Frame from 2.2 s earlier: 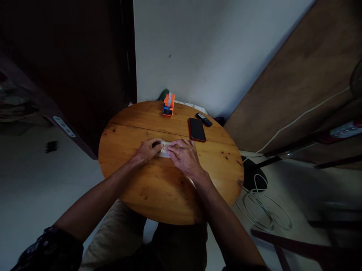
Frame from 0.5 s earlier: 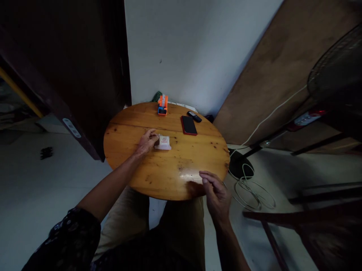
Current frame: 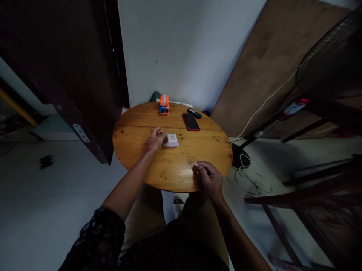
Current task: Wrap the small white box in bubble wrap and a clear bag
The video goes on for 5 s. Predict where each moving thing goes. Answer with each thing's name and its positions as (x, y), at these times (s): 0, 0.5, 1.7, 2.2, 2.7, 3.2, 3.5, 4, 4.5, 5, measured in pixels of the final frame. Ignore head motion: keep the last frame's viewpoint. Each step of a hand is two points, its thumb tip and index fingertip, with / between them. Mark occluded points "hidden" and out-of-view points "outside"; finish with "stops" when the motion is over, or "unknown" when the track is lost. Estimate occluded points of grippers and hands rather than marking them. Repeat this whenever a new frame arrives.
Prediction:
small white box with red logo: (172, 139) (172, 139) (171, 139) (171, 139) (171, 140) (172, 143) (172, 141) (172, 142) (177, 141) (178, 143)
right hand: (200, 166)/(196, 165) (201, 165)/(198, 164) (199, 165)/(195, 164) (198, 165)/(194, 165) (177, 143)/(172, 134) (176, 146)/(172, 139) (173, 142)/(172, 140) (174, 141)/(171, 142) (179, 126)/(178, 131) (179, 135)/(176, 128)

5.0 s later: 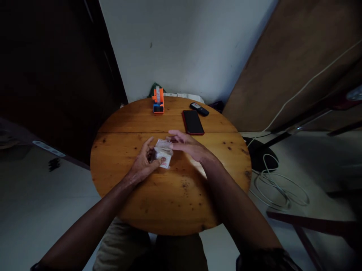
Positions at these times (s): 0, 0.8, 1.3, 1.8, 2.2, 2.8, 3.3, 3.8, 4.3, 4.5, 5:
small white box with red logo: (164, 158) (165, 160) (164, 158) (162, 156) (162, 156) (162, 156) (162, 156) (161, 156) (185, 143) (207, 147) (207, 146)
bubble wrap sheet: (164, 153) (165, 153) (164, 149) (165, 148) (160, 144) (160, 146) (161, 157) (154, 157) (157, 157) (155, 157) (153, 154)
left hand: (163, 159)/(153, 136) (162, 159)/(160, 142) (150, 149)/(151, 138) (155, 152)/(149, 138) (136, 144)/(128, 135) (149, 160)/(157, 148) (158, 172)/(165, 168) (166, 170)/(159, 143) (168, 179)/(164, 148) (167, 180)/(166, 151) (165, 174)/(165, 153)
right hand: (168, 145)/(166, 133) (178, 128)/(180, 126) (172, 139)/(172, 144) (176, 138)/(172, 136) (181, 138)/(181, 130) (178, 137)/(177, 127) (180, 138)/(179, 129) (162, 162)/(156, 145) (187, 152)/(186, 140) (209, 154)/(215, 147) (145, 168)/(144, 169)

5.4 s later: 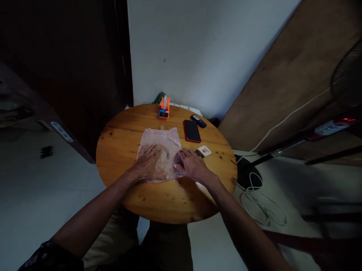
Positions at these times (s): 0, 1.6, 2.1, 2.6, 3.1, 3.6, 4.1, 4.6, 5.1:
small white box with red logo: (203, 152) (168, 149) (177, 141) (168, 147) (163, 153) (163, 153) (166, 152) (165, 151) (165, 155)
bubble wrap sheet: (161, 154) (157, 157) (160, 156) (162, 155) (160, 156) (158, 154) (162, 145) (164, 146) (164, 148)
left hand: (165, 177)/(162, 150) (182, 176)/(180, 157) (176, 172)/(180, 157) (162, 174)/(159, 146) (161, 173)/(158, 144) (153, 181)/(161, 165) (156, 158)/(158, 158) (162, 149)/(159, 149) (163, 152)/(159, 152)
right hand: (176, 165)/(178, 156) (168, 152)/(166, 144) (174, 144)/(174, 138) (166, 157)/(163, 142) (165, 160)/(161, 148) (166, 158)/(161, 145) (173, 155)/(170, 147) (173, 150)/(174, 151) (173, 153)/(179, 155)

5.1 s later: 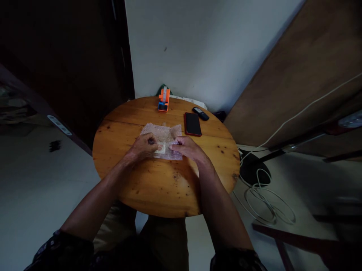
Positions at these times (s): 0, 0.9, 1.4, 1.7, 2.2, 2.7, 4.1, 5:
left hand: (159, 146)/(156, 145) (140, 142)/(139, 138) (143, 148)/(136, 150) (143, 146)/(138, 147) (154, 144)/(152, 142) (160, 150)/(160, 148) (163, 151)/(164, 147) (161, 150)/(165, 138)
right hand: (170, 147)/(177, 148) (157, 151)/(154, 147) (156, 151)/(153, 148) (156, 151)/(153, 148) (158, 152)/(154, 145) (178, 138)/(174, 137) (165, 146)/(164, 135) (169, 132)/(164, 134)

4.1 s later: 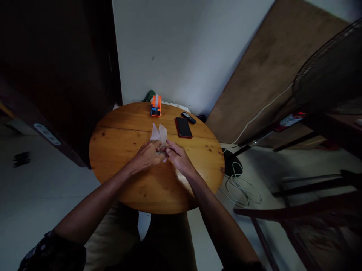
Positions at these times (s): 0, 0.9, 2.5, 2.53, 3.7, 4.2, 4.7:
bubble wrap sheet: (160, 141) (160, 142) (159, 141) (159, 141) (158, 139) (158, 147) (159, 150)
left hand: (163, 153)/(164, 150) (161, 153)/(162, 142) (159, 153)/(164, 151) (159, 153)/(164, 151) (158, 152)/(158, 148) (156, 152)/(151, 136) (159, 150)/(157, 144)
right hand: (165, 149)/(162, 139) (166, 135)/(161, 138) (156, 133)/(158, 133) (156, 133)/(158, 132) (156, 133)/(159, 131) (160, 147)/(161, 145) (161, 149)/(159, 148)

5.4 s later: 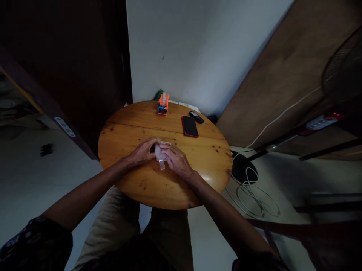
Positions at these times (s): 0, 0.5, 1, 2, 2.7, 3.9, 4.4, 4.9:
left hand: (162, 154)/(163, 145) (160, 144)/(159, 145) (160, 139)/(157, 140) (161, 145)/(156, 130) (159, 146)/(156, 130) (159, 142)/(159, 136) (160, 143)/(159, 136) (153, 137)/(151, 131)
right hand: (166, 156)/(158, 155) (164, 143)/(163, 138) (159, 150)/(161, 133) (164, 142)/(165, 132) (161, 134)/(161, 130) (164, 148)/(155, 148) (168, 143)/(163, 144) (172, 138)/(169, 139)

